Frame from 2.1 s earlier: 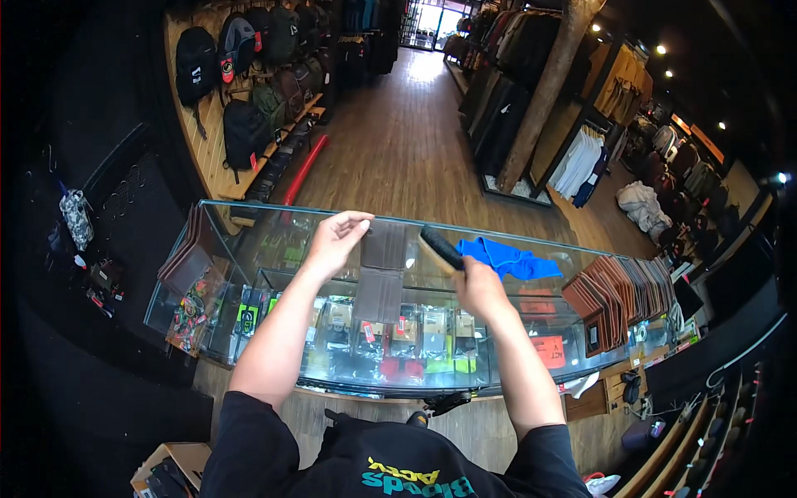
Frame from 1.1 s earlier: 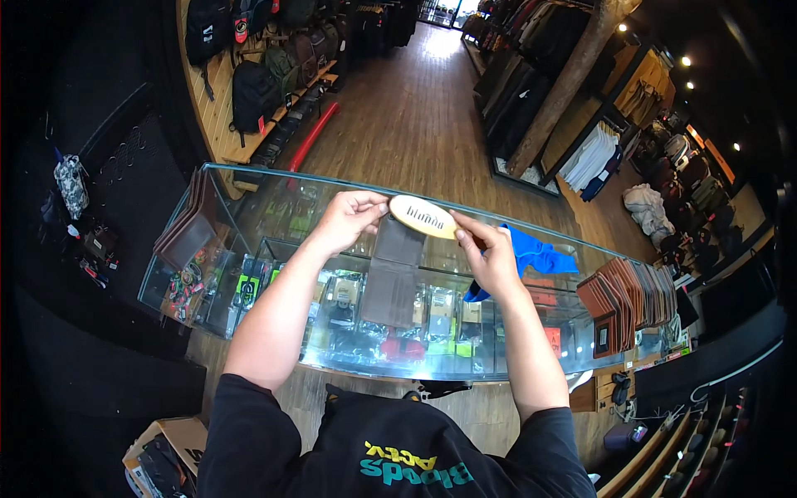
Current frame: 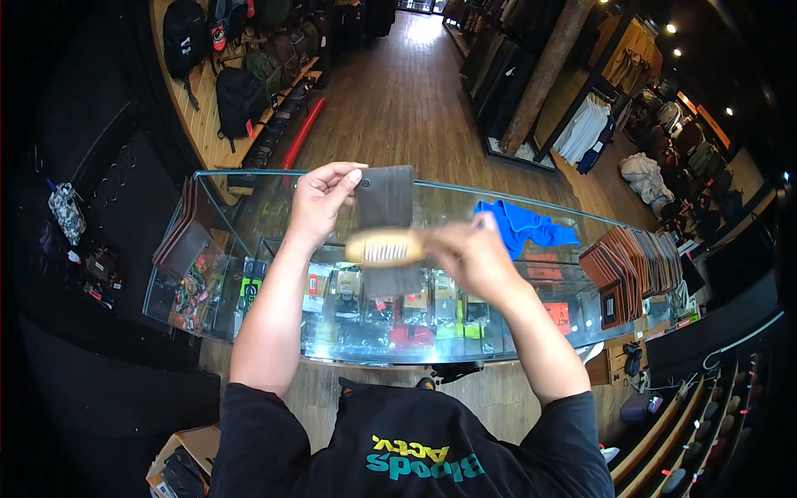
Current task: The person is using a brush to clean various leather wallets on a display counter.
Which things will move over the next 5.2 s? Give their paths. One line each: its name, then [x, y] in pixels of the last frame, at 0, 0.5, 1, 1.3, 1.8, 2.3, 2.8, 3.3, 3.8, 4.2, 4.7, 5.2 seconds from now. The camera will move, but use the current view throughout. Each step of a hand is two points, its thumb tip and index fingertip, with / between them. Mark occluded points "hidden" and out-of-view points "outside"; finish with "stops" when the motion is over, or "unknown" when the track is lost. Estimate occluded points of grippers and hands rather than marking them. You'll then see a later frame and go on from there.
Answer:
wooden brush with black bristles: [401, 247] [415, 232] [404, 298] [402, 304] [420, 248] [418, 247] [430, 230] [437, 220] [487, 229] [467, 171] [447, 199] [409, 197]
tan leather wallet with dark interior: [389, 227] [382, 230] [377, 228] [382, 232] [382, 265] [388, 264] [392, 252] [398, 242] [414, 198] [409, 217] [397, 239] [379, 212]
left hand: [356, 173]/[364, 168] [352, 165]/[362, 158] [350, 163]/[358, 157] [356, 168]/[365, 160] [374, 186]/[385, 181] [373, 185]/[383, 181] [369, 184]/[378, 178] [368, 181]/[377, 175] [343, 169]/[348, 164] [371, 189]/[367, 171] [380, 228]/[398, 209] [365, 205]/[364, 180]
right hand: [433, 250]/[422, 234] [449, 236]/[441, 216] [448, 296]/[423, 281] [446, 304]/[419, 284] [461, 267]/[449, 235] [461, 261]/[447, 230] [465, 249]/[458, 216] [469, 241]/[464, 213] [453, 241]/[459, 248] [449, 197]/[451, 204] [430, 223]/[432, 224] [427, 224]/[421, 195]

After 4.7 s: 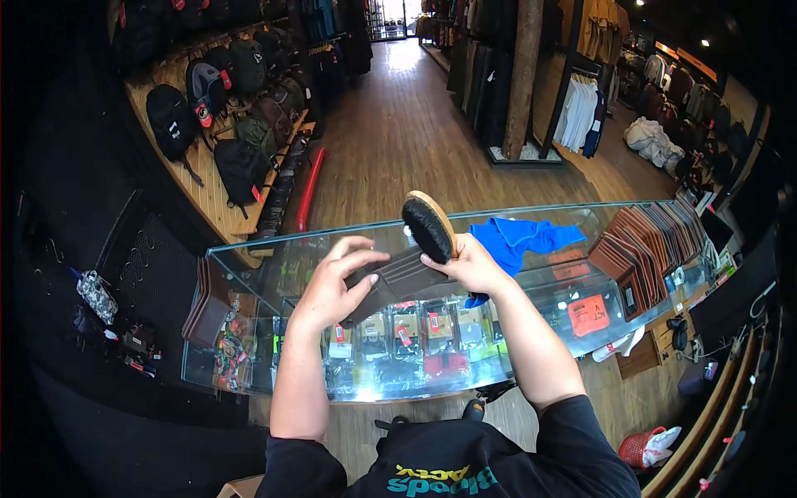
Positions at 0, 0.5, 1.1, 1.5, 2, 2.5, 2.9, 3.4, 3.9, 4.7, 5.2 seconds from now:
wooden brush with black bristles: [433, 233] [396, 240] [410, 218] [394, 234] [402, 225] [417, 205] [390, 238] [414, 240] [430, 214] [408, 226] [412, 268]
tan leather wallet with dark interior: [392, 283] [375, 259] [369, 255] [360, 259] [361, 265] [366, 257] [364, 254] [337, 240] [307, 221] [393, 265] [384, 246]
left hand: [373, 276]/[384, 256] [360, 255]/[355, 232] [353, 249]/[352, 223] [347, 249]/[347, 223] [349, 252]/[352, 226] [351, 252]/[351, 226] [345, 248]/[339, 222] [317, 241]/[311, 214] [295, 225]/[287, 208] [346, 241]/[364, 221] [357, 260]/[347, 246]
right hand: [421, 260]/[425, 260] [419, 262]/[407, 236] [424, 255]/[411, 232] [418, 260]/[402, 237] [428, 257]/[411, 236] [436, 233]/[427, 211] [418, 260]/[402, 242] [441, 257]/[427, 242] [450, 233]/[446, 214] [401, 287]/[405, 250] [422, 268]/[425, 218]

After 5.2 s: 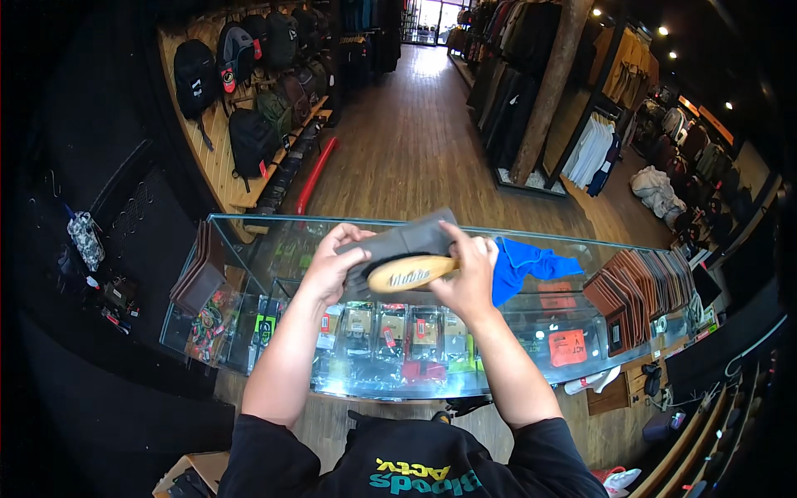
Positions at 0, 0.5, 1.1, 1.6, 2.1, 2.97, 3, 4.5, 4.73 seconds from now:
wooden brush with black bristles: [420, 270] [456, 231] [400, 247] [391, 281] [403, 266] [407, 255] [401, 267] [463, 242] [457, 235]
tan leather wallet with dark interior: [396, 244] [409, 255] [351, 237] [350, 234] [371, 245] [374, 245] [365, 242] [394, 277] [398, 277]
left hand: [367, 253]/[360, 237] [408, 274]/[387, 226] [357, 227]/[311, 206] [357, 230]/[315, 200] [366, 225]/[365, 218] [353, 218]/[365, 212] [347, 215]/[360, 208] [394, 279]/[411, 252] [399, 285]/[412, 253]
right hand: [429, 272]/[442, 224] [432, 250]/[432, 254] [407, 272]/[414, 235] [395, 309]/[406, 258] [410, 284]/[414, 236] [407, 288]/[430, 232] [400, 300]/[421, 244] [461, 279]/[477, 232] [457, 282]/[447, 248]

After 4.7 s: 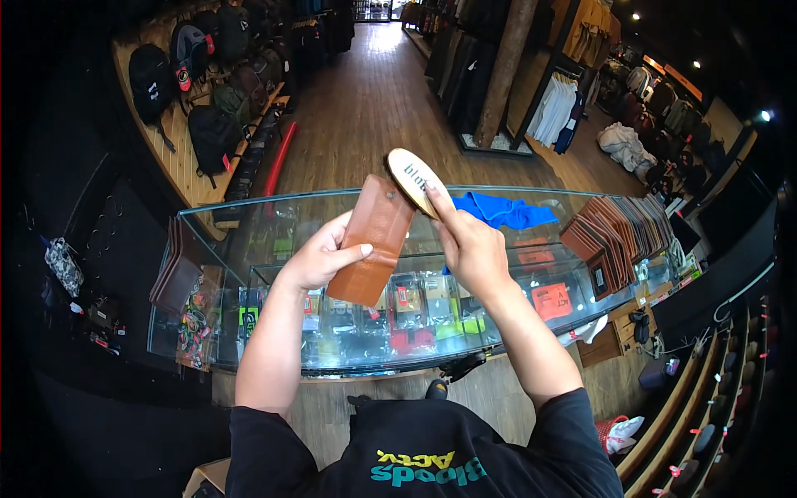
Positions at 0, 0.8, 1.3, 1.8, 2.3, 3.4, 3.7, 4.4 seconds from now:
wooden brush with black bristles: [425, 192] [382, 321] [390, 248] [375, 269] [420, 190] [373, 261] [361, 279] [361, 279]
tan leather wallet with dark interior: [371, 242] [353, 225] [353, 214] [351, 220] [378, 232] [365, 233] [459, 235] [585, 252]
left hand: [372, 249]/[381, 217] [326, 199]/[347, 190] [322, 194]/[344, 184] [326, 198]/[347, 190] [365, 225]/[381, 215] [335, 203]/[335, 180] [428, 229]/[428, 213] [572, 247]/[589, 205]
right hand: [431, 240]/[416, 206] [421, 320]/[376, 314] [422, 281]/[385, 261] [418, 287]/[377, 273] [445, 226]/[424, 195] [375, 292]/[357, 253] [482, 293]/[493, 259] [587, 293]/[629, 276]

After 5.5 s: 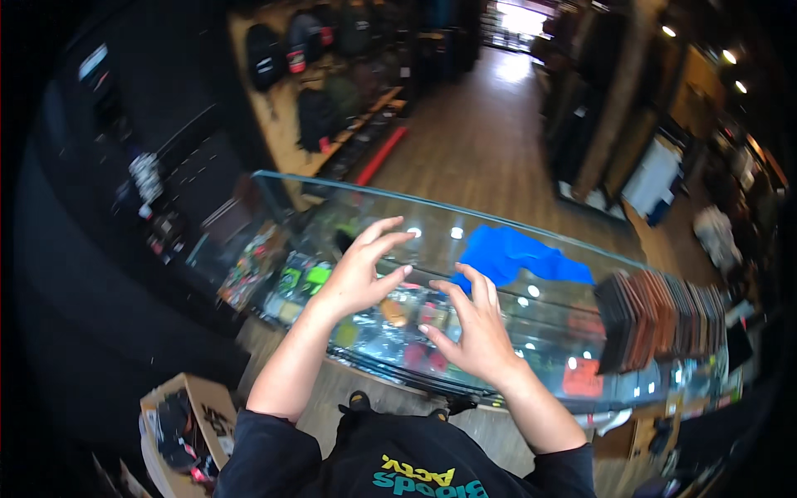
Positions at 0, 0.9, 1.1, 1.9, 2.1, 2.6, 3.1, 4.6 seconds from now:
wooden brush with black bristles: [364, 271] [364, 271] [364, 271] [444, 232] [387, 253] [412, 237] [389, 267] [399, 227]
dark brown leather wallet: [229, 219] [266, 217] [281, 223] [374, 250] [374, 261] [375, 273] [369, 277] [371, 267]
left hand: [406, 270]/[413, 235] [267, 266]/[266, 259] [274, 237]/[259, 201] [386, 199]/[398, 200] [382, 203]/[398, 210] [388, 218]/[400, 224] [387, 220]/[398, 226] [377, 210]/[389, 215]
right hand: [429, 329]/[437, 284] [293, 218]/[303, 203] [317, 214]/[321, 200] [464, 267]/[474, 242] [409, 287]/[401, 242] [439, 256]/[422, 233] [416, 286]/[388, 270] [424, 253]/[416, 229]

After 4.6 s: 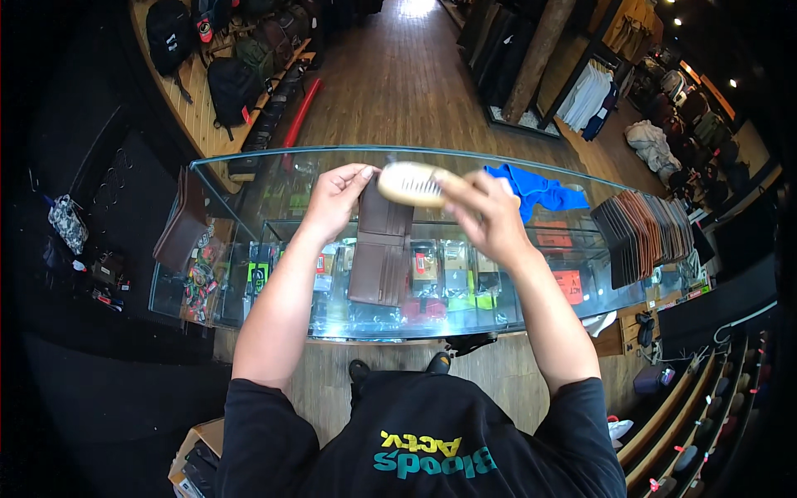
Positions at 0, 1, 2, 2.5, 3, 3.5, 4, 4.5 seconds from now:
wooden brush with black bristles: [430, 188] [397, 241] [391, 269] [417, 203] [386, 275] [385, 279] [386, 232] [445, 188]
dark brown leather wallet: [382, 239] [377, 225] [376, 223] [369, 210] [328, 197] [321, 207] [353, 225] [399, 242]
left hand: [368, 170]/[380, 174] [356, 164]/[369, 167] [358, 162]/[371, 165] [320, 154]/[339, 153] [277, 149]/[295, 144] [290, 148]/[307, 143] [325, 149]/[344, 152] [386, 196]/[398, 199]
right hand: [447, 210]/[437, 185] [416, 259]/[396, 232] [419, 286]/[401, 264] [427, 232]/[433, 195] [400, 312]/[395, 263] [411, 311]/[393, 270] [432, 249]/[415, 218] [446, 179]/[437, 208]

